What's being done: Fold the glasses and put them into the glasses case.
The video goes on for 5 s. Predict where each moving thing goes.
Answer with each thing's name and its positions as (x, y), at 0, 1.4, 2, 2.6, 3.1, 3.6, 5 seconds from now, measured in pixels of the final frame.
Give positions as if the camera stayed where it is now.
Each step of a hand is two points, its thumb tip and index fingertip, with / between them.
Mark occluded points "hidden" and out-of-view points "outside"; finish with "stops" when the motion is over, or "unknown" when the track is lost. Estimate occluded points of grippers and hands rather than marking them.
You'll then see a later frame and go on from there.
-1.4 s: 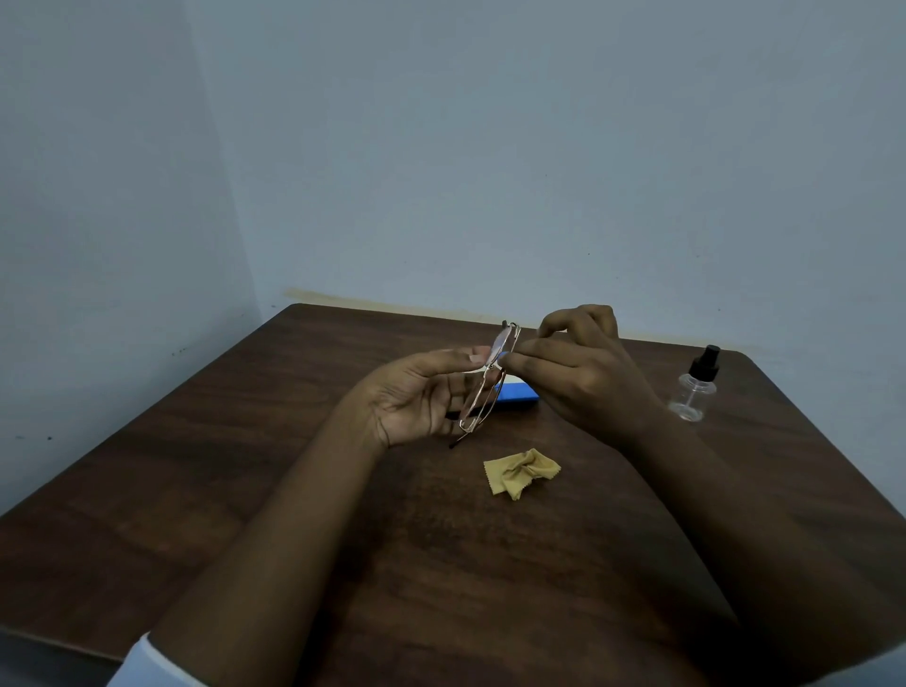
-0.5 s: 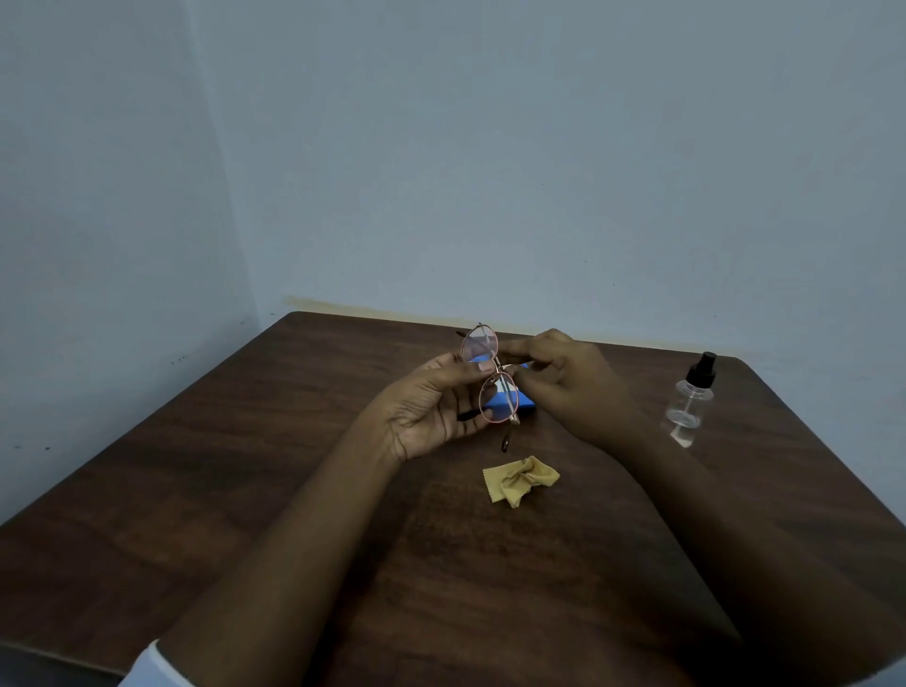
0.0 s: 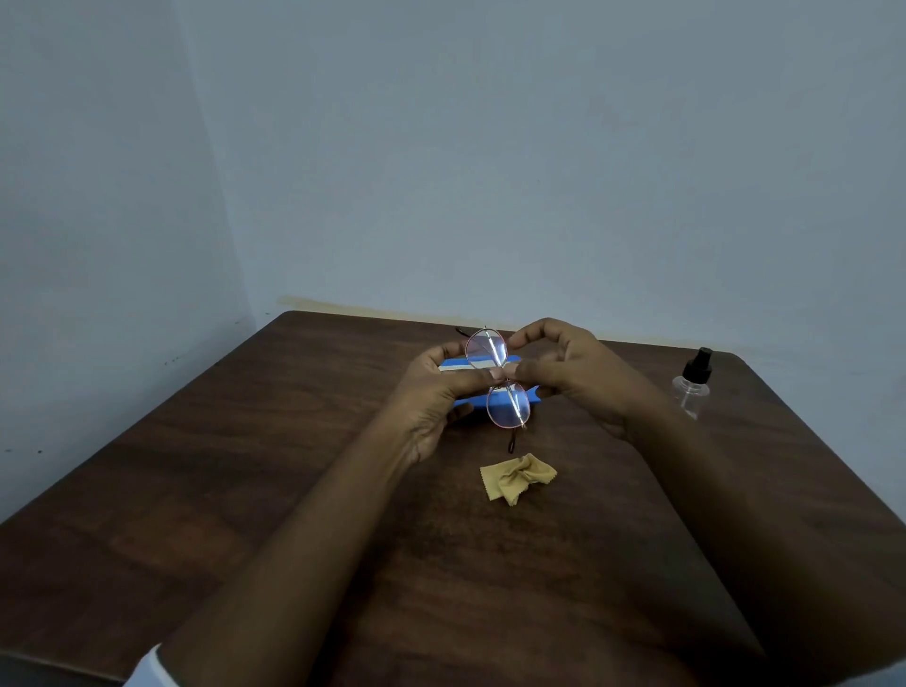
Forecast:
round metal-frame glasses: (498, 377) (560, 383) (528, 411) (517, 419) (516, 422) (516, 426) (526, 430)
blue glasses case: (484, 388) (496, 401) (520, 423) (522, 424) (520, 422) (519, 422) (529, 423)
left hand: (506, 375)/(483, 351) (457, 411)/(449, 383) (483, 435)/(471, 390) (485, 443)/(475, 390) (482, 442)/(475, 388) (481, 445)/(475, 387) (488, 449)/(481, 403)
right hand: (507, 370)/(511, 349) (564, 375)/(558, 351) (530, 396)/(524, 388) (526, 399)/(509, 400) (526, 404)/(509, 404) (525, 405)/(507, 404) (568, 411)/(574, 426)

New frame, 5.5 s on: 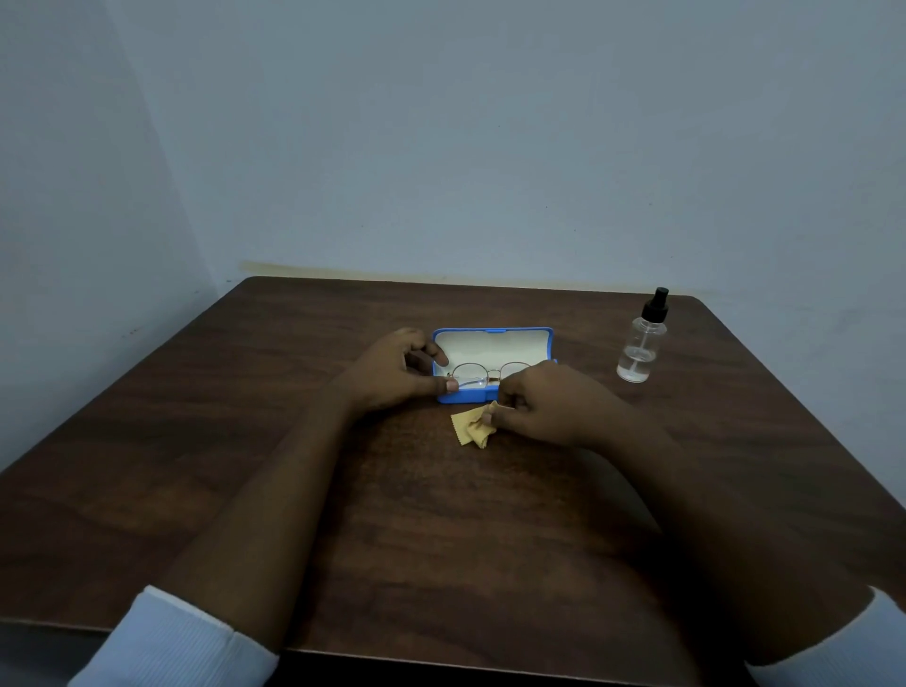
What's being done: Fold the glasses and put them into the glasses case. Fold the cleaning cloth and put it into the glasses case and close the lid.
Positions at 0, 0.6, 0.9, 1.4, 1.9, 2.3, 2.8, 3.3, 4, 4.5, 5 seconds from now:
yellow cleaning cloth: (474, 424) (477, 424) (492, 397) (503, 371) (500, 392) (492, 363) (491, 405) (499, 373) (541, 347) (519, 359) (507, 375)
left hand: (457, 383)/(445, 365) (449, 364)/(424, 361) (456, 297)/(463, 329) (503, 355)/(491, 358) (509, 346)/(504, 347) (499, 333)/(491, 323) (492, 337)/(494, 320) (490, 324)/(482, 304) (463, 269)/(472, 287) (480, 290)/(525, 298) (463, 304)/(500, 320)
right hand: (483, 411)/(511, 416) (497, 406)/(504, 412) (519, 362)/(514, 373) (541, 325)/(531, 309) (527, 335)/(518, 310) (539, 344)/(520, 303) (528, 339)/(523, 301) (542, 326)/(539, 288) (615, 293)/(632, 265) (566, 337)/(551, 342) (571, 331)/(528, 344)

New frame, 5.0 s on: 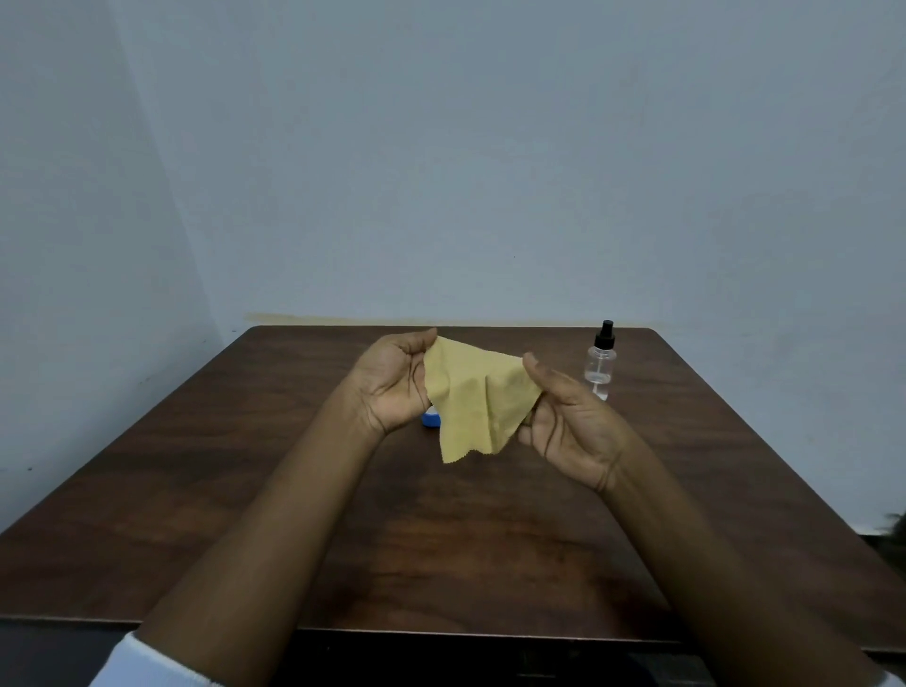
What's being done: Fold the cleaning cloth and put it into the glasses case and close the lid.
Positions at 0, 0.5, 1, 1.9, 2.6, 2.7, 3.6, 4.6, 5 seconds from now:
yellow cleaning cloth: (478, 395) (487, 408) (478, 334) (480, 343) (475, 358) (479, 375) (477, 387) (461, 400) (467, 416)
left hand: (440, 339)/(472, 350) (441, 370)/(450, 371) (420, 314)/(387, 225) (396, 326)/(416, 323) (428, 332)/(410, 279) (443, 332)/(427, 269) (447, 367)/(435, 301) (450, 350)/(428, 286) (446, 357)/(444, 298)
right hand: (526, 355)/(494, 369) (515, 362)/(502, 366) (552, 320)/(534, 318) (558, 314)/(535, 318) (541, 350)/(522, 315) (531, 356)/(499, 341) (493, 345)/(492, 365) (490, 352)/(490, 339) (472, 355)/(466, 358)

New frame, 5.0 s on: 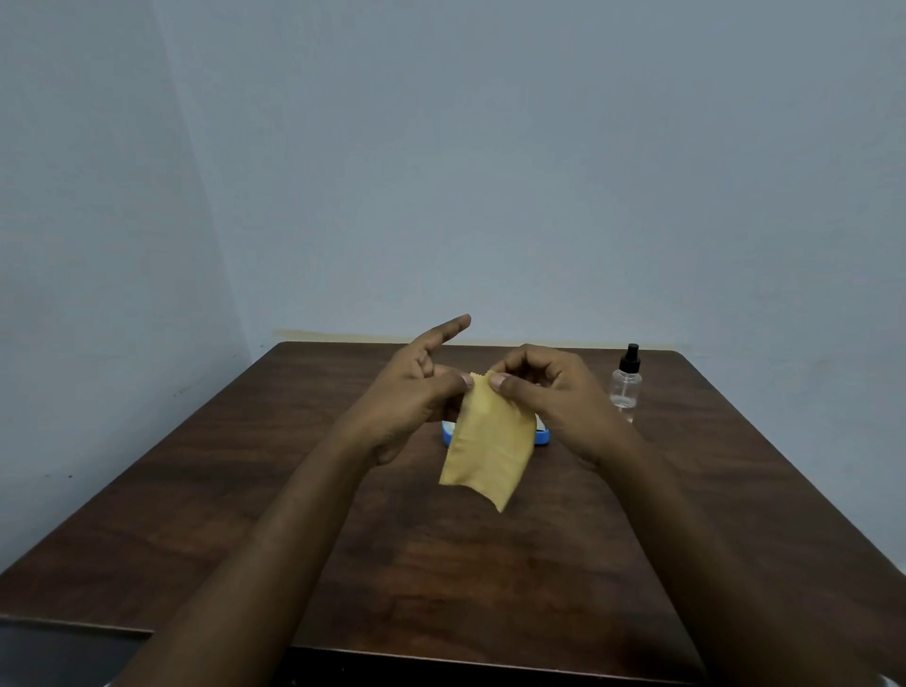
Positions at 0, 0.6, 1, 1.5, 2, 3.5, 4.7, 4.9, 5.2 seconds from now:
yellow cleaning cloth: (491, 439) (489, 433) (488, 431) (467, 427) (488, 424) (511, 431) (512, 403) stops
left hand: (470, 379)/(469, 320) (479, 370)/(448, 313) (476, 370)/(447, 312) (470, 372)/(444, 295) (467, 378)/(446, 321) (512, 397)/(505, 403) (480, 394)/(481, 383) (481, 396)/(479, 389) (479, 400)/(483, 401)
right hand: (496, 378)/(491, 381) (489, 369)/(487, 374) (492, 371)/(494, 373) (497, 390)/(504, 380) (508, 381)/(503, 361) (517, 389)/(507, 390) (554, 380)/(545, 313) (549, 375)/(550, 307) (552, 372)/(547, 318)

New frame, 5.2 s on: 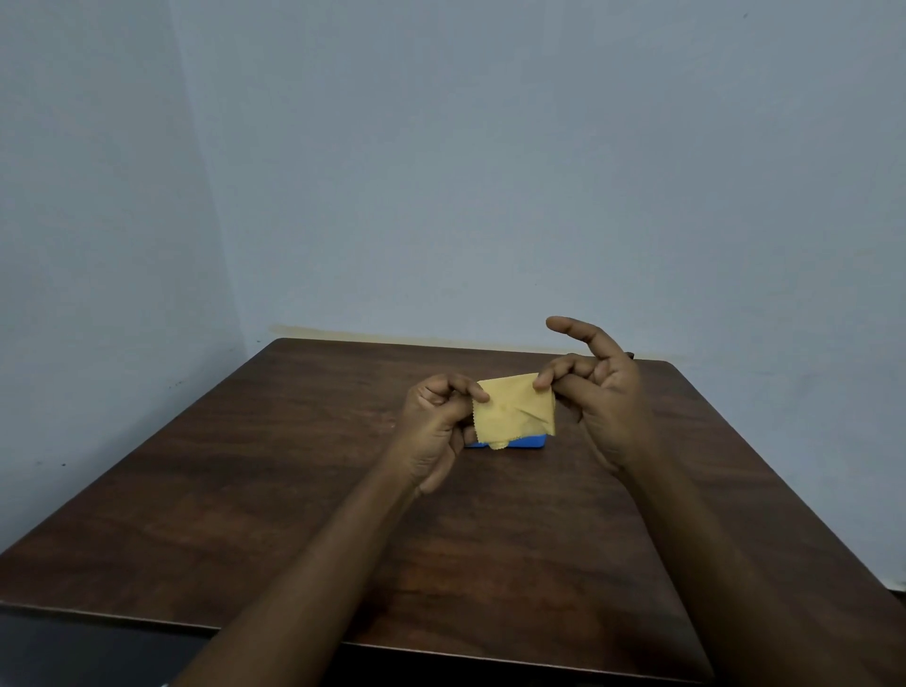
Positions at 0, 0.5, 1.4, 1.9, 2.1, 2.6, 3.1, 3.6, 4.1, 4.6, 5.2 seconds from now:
yellow cleaning cloth: (514, 409) (503, 393) (508, 386) (510, 431) (507, 413) (507, 397) (502, 400) (500, 400) (506, 393) (492, 388) (492, 417)
left hand: (480, 402)/(486, 402) (465, 370)/(493, 360) (486, 383)/(485, 354) (488, 414)/(496, 357) (497, 399)/(491, 382) (491, 400)/(465, 365) (482, 395)/(469, 338) (462, 388)/(475, 361) (499, 395)/(496, 382) (473, 392)/(471, 380) (471, 415)/(465, 396)
right hand: (553, 376)/(550, 324) (546, 381)/(536, 366) (533, 376)/(550, 338) (507, 399)/(511, 416) (508, 381)/(513, 398) (523, 379)/(520, 392) (531, 393)/(519, 390) (544, 392)/(524, 400) (527, 383)/(534, 364) (514, 386)/(517, 378) (510, 408)/(512, 401)

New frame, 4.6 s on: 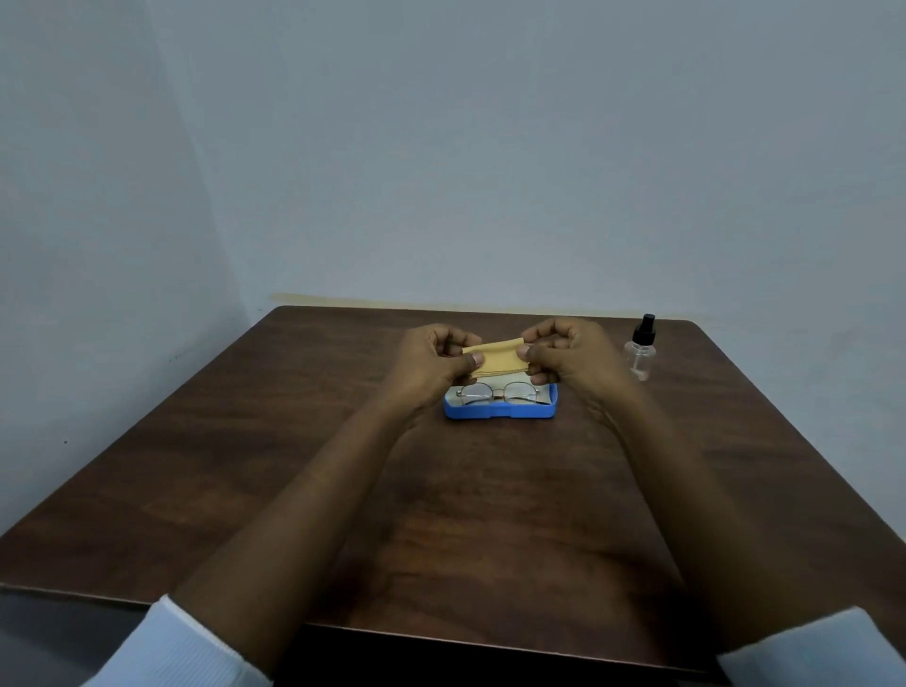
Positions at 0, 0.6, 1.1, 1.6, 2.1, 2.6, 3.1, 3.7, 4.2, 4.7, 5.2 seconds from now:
yellow cleaning cloth: (497, 357) (498, 386) (500, 389) (500, 392) (499, 395) (499, 395) (499, 395) hidden hidden hidden hidden
left hand: (476, 362)/(475, 348) (476, 384)/(470, 364) (480, 386)/(478, 363) (482, 387)/(475, 366) (454, 346)/(446, 362) (450, 343)/(448, 363) (455, 383)/(450, 374) (455, 398)/(450, 373) (479, 369)/(458, 356) stops
right hand: (521, 354)/(525, 345) (518, 376)/(520, 369) (519, 383)/(521, 377) (524, 383)/(523, 375) (546, 363)/(541, 367) (554, 351)/(545, 354) (547, 378)/(548, 367) (543, 381)/(541, 362) (531, 375)/(530, 358) (514, 369)/(527, 357) (515, 369)/(528, 356)

